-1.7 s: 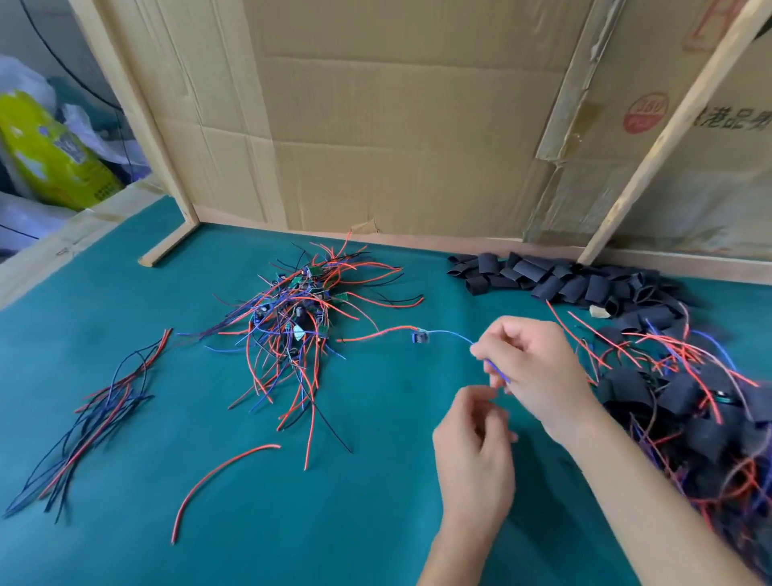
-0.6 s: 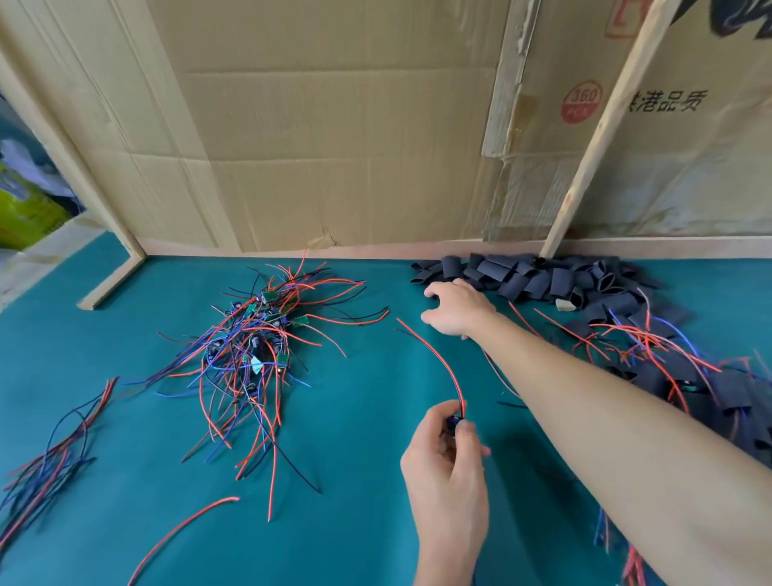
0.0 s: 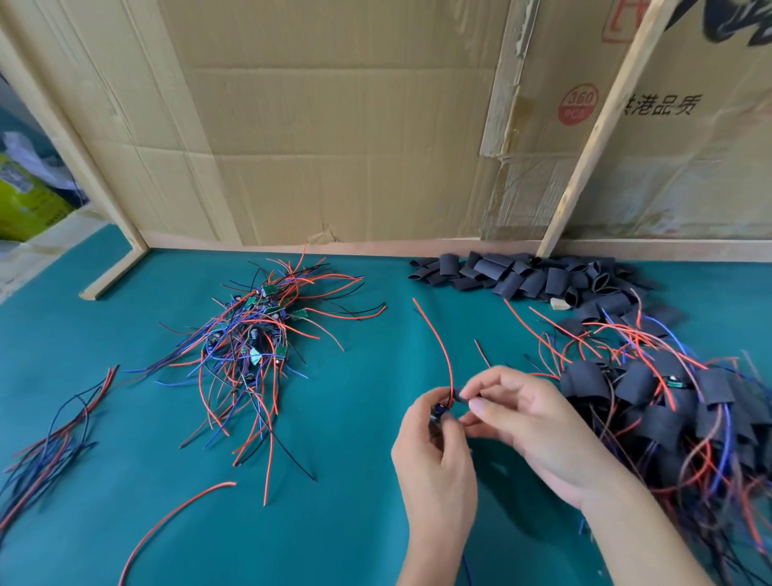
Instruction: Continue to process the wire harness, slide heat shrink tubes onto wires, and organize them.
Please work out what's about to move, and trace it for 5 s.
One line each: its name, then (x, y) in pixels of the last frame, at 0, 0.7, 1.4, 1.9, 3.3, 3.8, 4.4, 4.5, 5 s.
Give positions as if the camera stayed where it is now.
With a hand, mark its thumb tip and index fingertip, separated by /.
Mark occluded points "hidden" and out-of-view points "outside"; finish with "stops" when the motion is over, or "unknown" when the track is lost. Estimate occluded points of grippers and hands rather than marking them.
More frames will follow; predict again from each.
small circuit board with wires: (439, 412) (437, 423) (440, 425) (443, 426) (436, 428) (454, 406) (479, 410) (485, 410) (493, 416)
black heat shrink tube: (463, 398) (465, 408) (487, 290) (484, 294) (470, 341) (471, 384) (489, 387) (493, 387) (498, 392)
left hand: (445, 418)/(462, 397) (444, 425)/(467, 413) (453, 429)/(471, 408) (456, 429)/(475, 408) (445, 425)/(464, 408) (452, 419)/(455, 409) (470, 427)/(481, 421) (473, 427)/(480, 420) (479, 434)/(490, 429)
right hand: (473, 407)/(464, 402) (465, 428)/(460, 394) (478, 288)/(487, 277) (487, 291)/(488, 287) (469, 345)/(471, 331) (468, 391)/(469, 378) (478, 386)/(487, 385) (481, 384)/(490, 385) (490, 391)/(493, 391)

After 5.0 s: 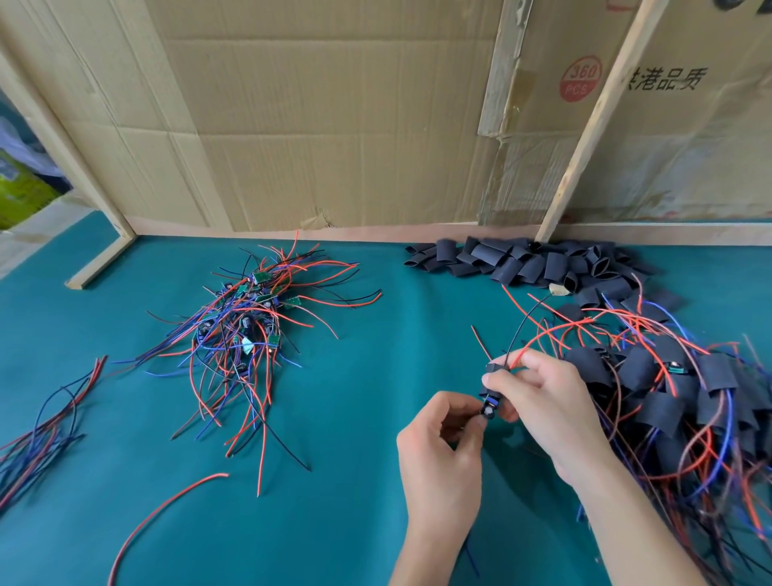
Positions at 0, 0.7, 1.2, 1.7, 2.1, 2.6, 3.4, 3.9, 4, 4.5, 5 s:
black heat shrink tube: hidden hidden hidden hidden hidden hidden hidden hidden (455, 278) (469, 386) (510, 309)
left hand: (475, 422)/(487, 417) (475, 401)/(477, 438) (460, 399)/(472, 440) unknown
right hand: (486, 379)/(489, 379) (488, 376)/(483, 383) (550, 298)/(542, 292) unknown

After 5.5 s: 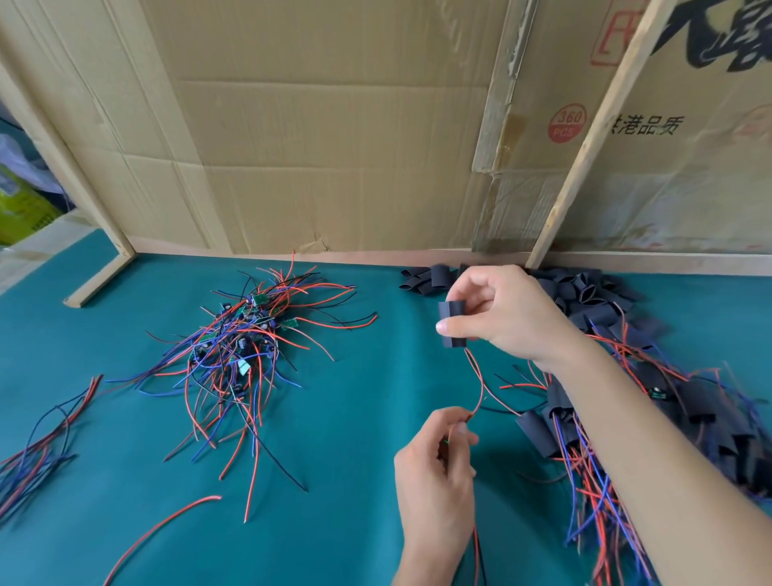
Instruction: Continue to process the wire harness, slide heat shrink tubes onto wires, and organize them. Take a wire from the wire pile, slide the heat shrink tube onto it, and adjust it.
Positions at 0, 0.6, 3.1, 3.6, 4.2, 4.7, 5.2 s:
small circuit board with wires: (444, 448) (462, 406) (629, 380) stops
black heat shrink tube: (454, 324) (464, 388) (629, 380) stops
left hand: (458, 427)/(477, 418) (455, 418)/(454, 409) unknown
right hand: (438, 330)/(450, 309) (454, 396)/(452, 375) unknown

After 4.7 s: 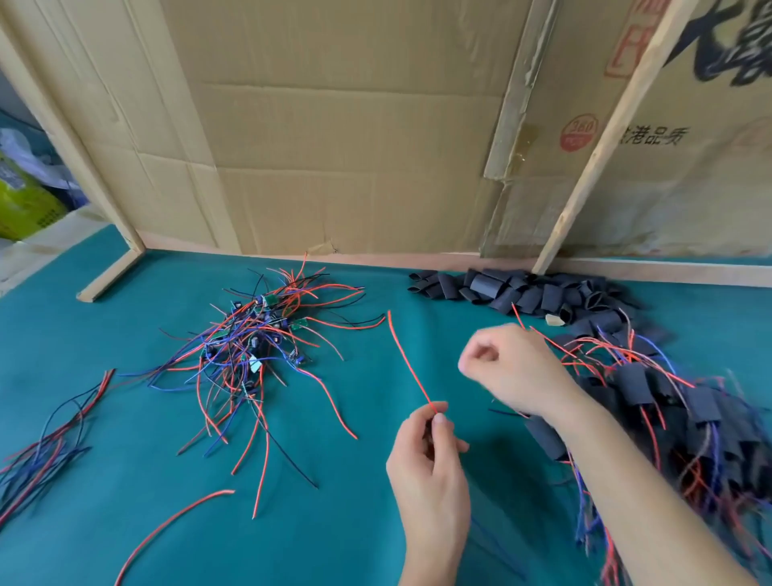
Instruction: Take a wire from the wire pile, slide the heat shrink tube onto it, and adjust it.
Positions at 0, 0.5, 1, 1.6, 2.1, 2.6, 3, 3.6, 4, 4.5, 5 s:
small circuit board with wires: (431, 433) (441, 431) (439, 432) (440, 434) (455, 438) (449, 438) (451, 438) (462, 429) (477, 427) (476, 419) (466, 419)
black heat shrink tube: hidden hidden (478, 416) (482, 382) (571, 329) (565, 334) (571, 331) (475, 396) (482, 401) (477, 411) (467, 412)
left hand: (435, 417)/(451, 410) (449, 420)/(469, 414) (445, 415)/(457, 400) (448, 424)/(472, 415) (471, 435)/(491, 429) (462, 434)/(485, 426) (465, 433)/(485, 427) (457, 444)/(468, 405) (461, 446)/(472, 413) (461, 443)/(453, 407) (452, 435)/(476, 428)
right hand: (467, 366)/(465, 372) (440, 313)/(447, 304) (491, 385)/(501, 404) (479, 396)/(480, 353) (586, 327)/(585, 322) (579, 334)/(576, 316) (585, 332)/(582, 317) (475, 393)/(475, 371) (477, 391)/(478, 380) (468, 403)/(474, 396) (453, 400)/(454, 406)

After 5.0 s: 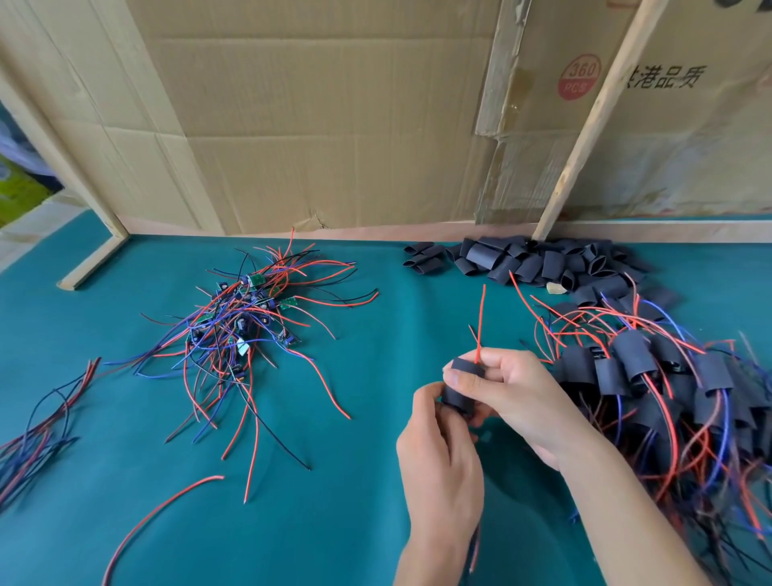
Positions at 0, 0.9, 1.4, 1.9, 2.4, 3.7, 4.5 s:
small circuit board with wires: (461, 393) (649, 344) hidden hidden hidden hidden hidden
black heat shrink tube: (462, 385) (649, 337) hidden hidden hidden hidden hidden
small circuit board with wires: (287, 340) (287, 340) (288, 339) (392, 319) (431, 408) (428, 407) (442, 428)
black heat shrink tube: hidden hidden hidden hidden hidden (461, 379) (496, 350)
left hand: (447, 409)/(471, 401) (474, 407)/(478, 401) unknown
right hand: (447, 374)/(449, 379) (655, 299)/(658, 300) (297, 360)/(318, 346) (418, 334)/(435, 345) (456, 396)/(475, 402) (455, 369)/(470, 369) (519, 334)/(516, 349)

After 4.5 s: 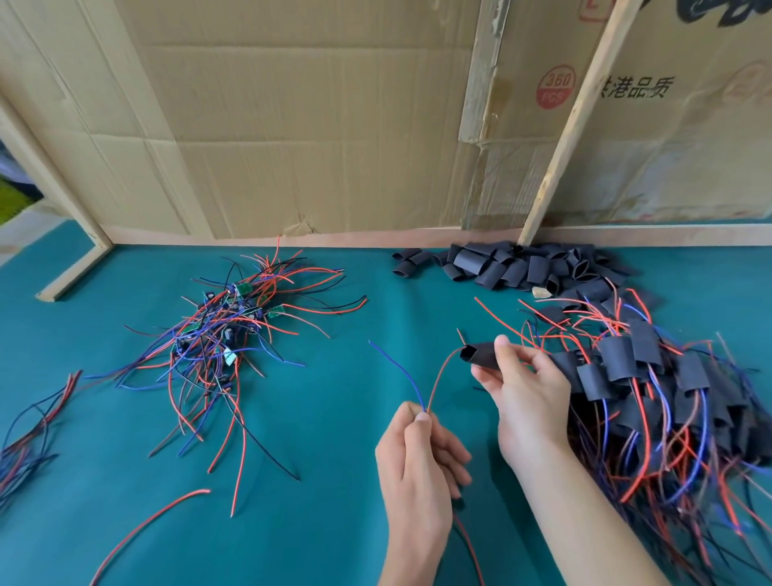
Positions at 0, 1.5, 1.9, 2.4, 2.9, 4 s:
small circuit board with wires: (427, 435) (458, 437) (457, 437) (450, 436) (438, 420) (443, 405)
black heat shrink tube: (481, 355) (514, 333) (514, 335) (499, 349) (459, 383) (461, 376)
left hand: (424, 421)/(442, 452) (471, 428)/(494, 420) (471, 428)/(491, 417) (463, 425)/(480, 414) (445, 414)/(441, 414) (435, 419)/(437, 391)
right hand: (503, 339)/(500, 354) (535, 306)/(531, 315) (538, 306)/(537, 312) (509, 318)/(524, 321) (458, 355)/(465, 352) (463, 350)/(476, 336)

